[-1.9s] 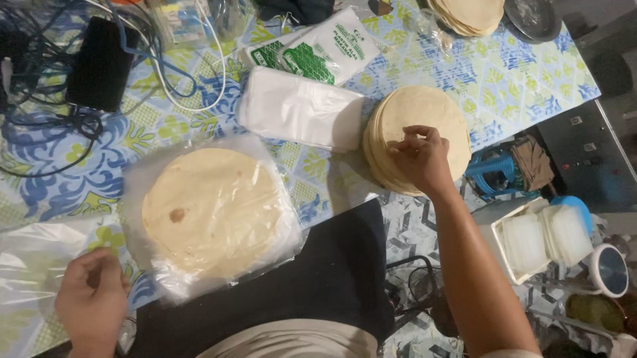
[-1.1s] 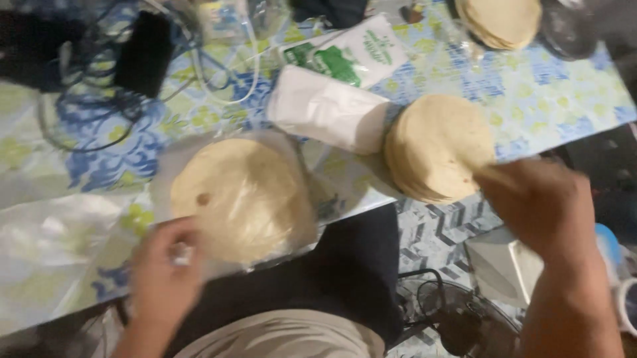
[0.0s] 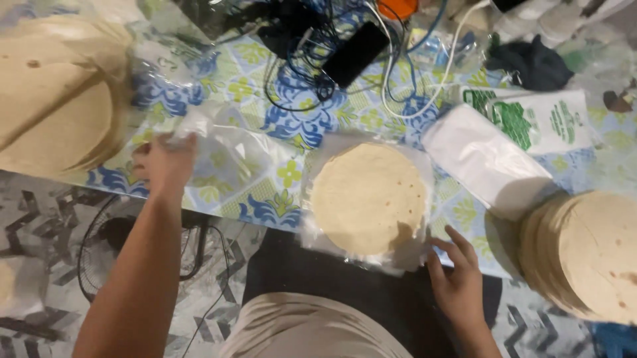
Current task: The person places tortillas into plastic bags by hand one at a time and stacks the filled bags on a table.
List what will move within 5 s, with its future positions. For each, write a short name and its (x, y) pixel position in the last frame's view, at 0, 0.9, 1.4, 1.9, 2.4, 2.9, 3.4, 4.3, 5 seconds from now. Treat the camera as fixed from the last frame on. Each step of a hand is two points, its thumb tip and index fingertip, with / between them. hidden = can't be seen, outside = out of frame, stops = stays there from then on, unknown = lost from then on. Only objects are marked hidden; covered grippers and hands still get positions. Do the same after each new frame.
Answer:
tortilla with several brown spots: (607, 254) (607, 254) (607, 254) (607, 254) (607, 254) (607, 254) (635, 260) outside (416, 231)
clear plastic sheet: (231, 149) (378, 207) (386, 250) (388, 209) (390, 176) (378, 195) stops
clear plastic sheet: hidden hidden (374, 234) (304, 78) (303, 93) stops
left hand: (190, 140)/(160, 138) (348, 229)/(323, 207) (375, 261)/(380, 244) (315, 141)/(275, 103) (360, 165)/(354, 150) (331, 190)/(322, 167) (312, 181)/(308, 173) (297, 177)/(294, 175) (360, 206)/(371, 197)
right hand: (430, 257)/(431, 242) (397, 248)/(392, 242) unknown

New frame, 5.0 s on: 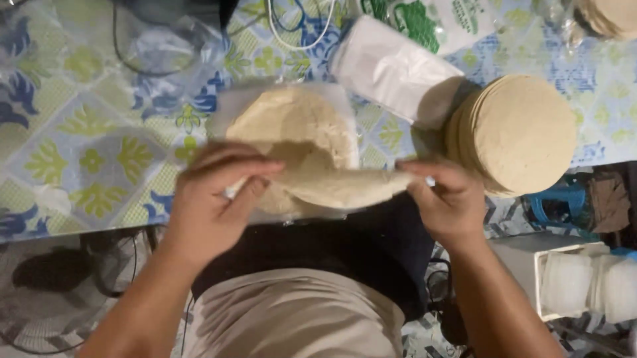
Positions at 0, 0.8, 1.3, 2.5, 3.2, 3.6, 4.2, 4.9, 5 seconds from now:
tortilla with several brown spots: (338, 186) (283, 149) (283, 149) (283, 149) (283, 149) (283, 149) (283, 149) hidden hidden
plain pale tortilla: (525, 134) (525, 134) (525, 134) (516, 126) (513, 131) (510, 128) (467, 214) (279, 152) (263, 152)
clear plastic sheet: (159, 55) (160, 68) (279, 131) (275, 151) (275, 151) (275, 151) (275, 151) hidden hidden
left hand: (267, 183)/(276, 168) (169, 102)/(169, 106) (257, 128)/(259, 108) (199, 147)/(189, 143) (195, 149)/(187, 145) (194, 150)/(186, 147) (309, 216)/(289, 164) (216, 201)/(227, 173) (205, 196)/(198, 165)
right hand: (405, 188)/(400, 176) (359, 204)/(355, 191) (341, 144)/(349, 117) (472, 137)/(479, 134) (474, 153)/(479, 143) (499, 129)/(520, 124) (507, 219)/(506, 213) (343, 192)/(333, 169) (352, 185)/(356, 155)

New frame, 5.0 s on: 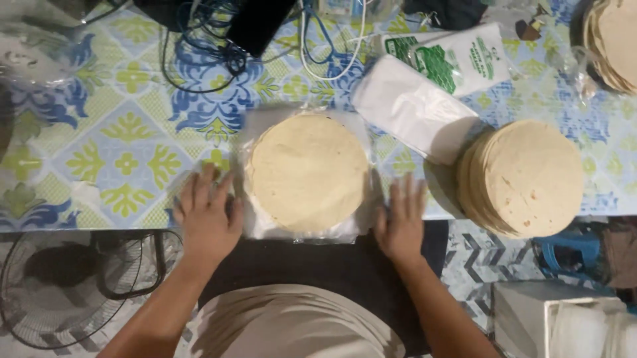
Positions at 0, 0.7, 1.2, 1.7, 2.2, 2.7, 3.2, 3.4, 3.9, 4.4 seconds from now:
clear plastic sheet: hidden hidden hidden hidden hidden (371, 108) (412, 91) (386, 120) (275, 183) (257, 222)
left hand: (238, 206)/(236, 177) (215, 183)/(189, 153) (202, 179)/(182, 152) (197, 167)/(172, 139) (290, 119)/(263, 83) (370, 135)/(365, 126) (389, 62)/(376, 78) (365, 78)/(360, 99) (249, 169)/(230, 151) (307, 252)/(292, 218)
right hand: (376, 209)/(382, 182) (368, 211)/(379, 184) (375, 196)/(392, 172) (372, 192)/(383, 164) (366, 191)/(376, 167) (360, 195)/(370, 170) (353, 198)/(366, 171) (384, 189)/(385, 166) (339, 214)/(337, 217) (328, 230)/(316, 214)

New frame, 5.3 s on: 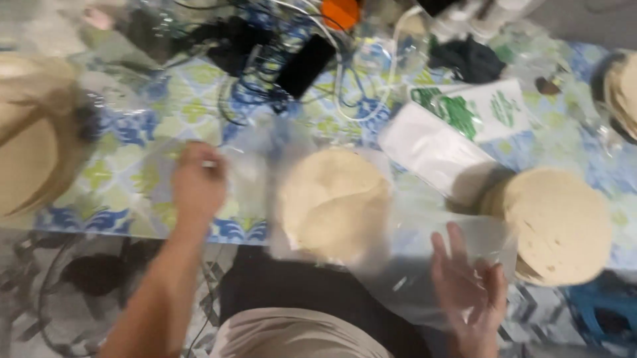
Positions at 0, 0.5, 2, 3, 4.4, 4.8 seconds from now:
tortilla with faint brown marks: (557, 225) (557, 225) (558, 203) (356, 265) (333, 167) (333, 167)
clear plastic sheet: (438, 268) (403, 171) (332, 185) (332, 185) hidden hidden
clear plastic sheet: (214, 174) (254, 132) (254, 132) (254, 132) (321, 171) (325, 187)
left hand: (224, 158)/(214, 154) (344, 189)/(339, 175) (249, 177)/(245, 172) (329, 249)/(334, 232) (300, 164)/(294, 148) (293, 179)/(272, 161)
right hand: (496, 262)/(478, 261) (447, 173)/(425, 153) (517, 205)/(525, 206) (432, 256)/(431, 251) (368, 195)/(368, 176) (372, 214)/(399, 192)

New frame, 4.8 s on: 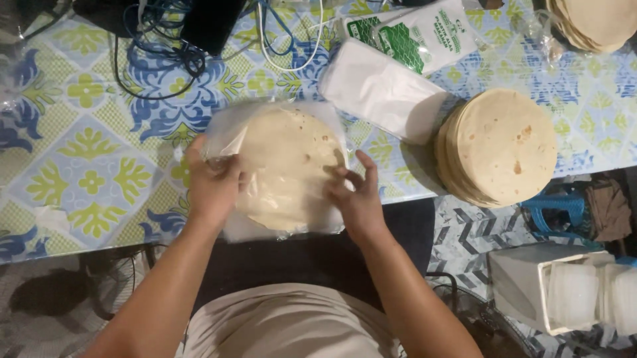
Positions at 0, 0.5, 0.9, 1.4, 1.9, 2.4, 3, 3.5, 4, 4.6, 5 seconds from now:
tortilla with a small brown spot: (507, 144) (507, 144) (508, 135) (517, 134) (559, 143) (307, 185) (294, 161) (288, 176) stops
clear plastic sheet: hidden hidden hidden hidden hidden hidden hidden (403, 93) (462, 62) (301, 202) (293, 231)
left hand: (238, 160)/(207, 140) (235, 179)/(237, 164) (205, 170)/(196, 159) (203, 171)/(193, 162) (264, 196)/(247, 169) (246, 201)/(256, 184) (281, 151)/(282, 140) (381, 116)/(375, 112) (358, 46)/(363, 48) (231, 188)/(224, 188) (323, 236)/(318, 220)
right hand: (333, 185)/(358, 155) (343, 185)/(363, 161) (461, 147)/(467, 141) (510, 140)/(518, 139) (607, 195)/(604, 193) (381, 188)/(372, 174) (387, 174)/(386, 164) (380, 182)/(382, 171) (373, 188)/(381, 169) (361, 212)/(360, 216) (356, 222)/(342, 218)

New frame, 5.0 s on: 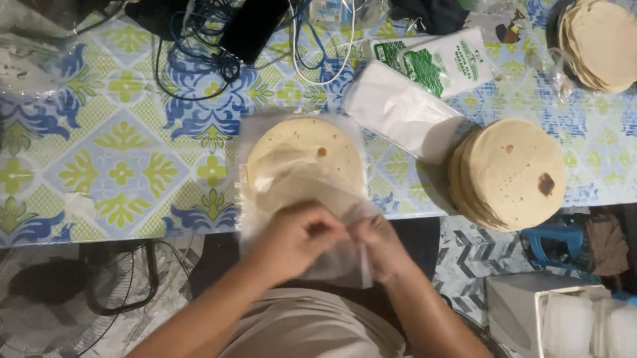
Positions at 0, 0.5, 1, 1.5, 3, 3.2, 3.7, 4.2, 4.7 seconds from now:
tortilla with a dark burn patch: (516, 173) (516, 173) (516, 173) (516, 173) (533, 252) (374, 272) (304, 163) (296, 178) (296, 178)
clear plastic sheet: (314, 224) (415, 177) (309, 162) (309, 181) (309, 181) (309, 181) hidden hidden hidden
clear plastic sheet: hidden (198, 130) (170, 164) (170, 164) (170, 164) (170, 164) (170, 164) hidden hidden
left hand: (335, 235)/(331, 220) (202, 142)/(170, 104) (274, 156)/(248, 133) (232, 178)/(210, 159) (308, 224)/(293, 177) (331, 268)/(323, 227) (253, 199)/(279, 186) (359, 57)/(359, 39) outside
right hand: (366, 226)/(350, 222) (458, 197)/(434, 173) (369, 165)/(361, 172) (396, 187)/(405, 185) (519, 231)/(526, 227) (441, 263)/(446, 255) (370, 201)/(359, 189) (388, 176)/(391, 161) (390, 180)/(396, 164)

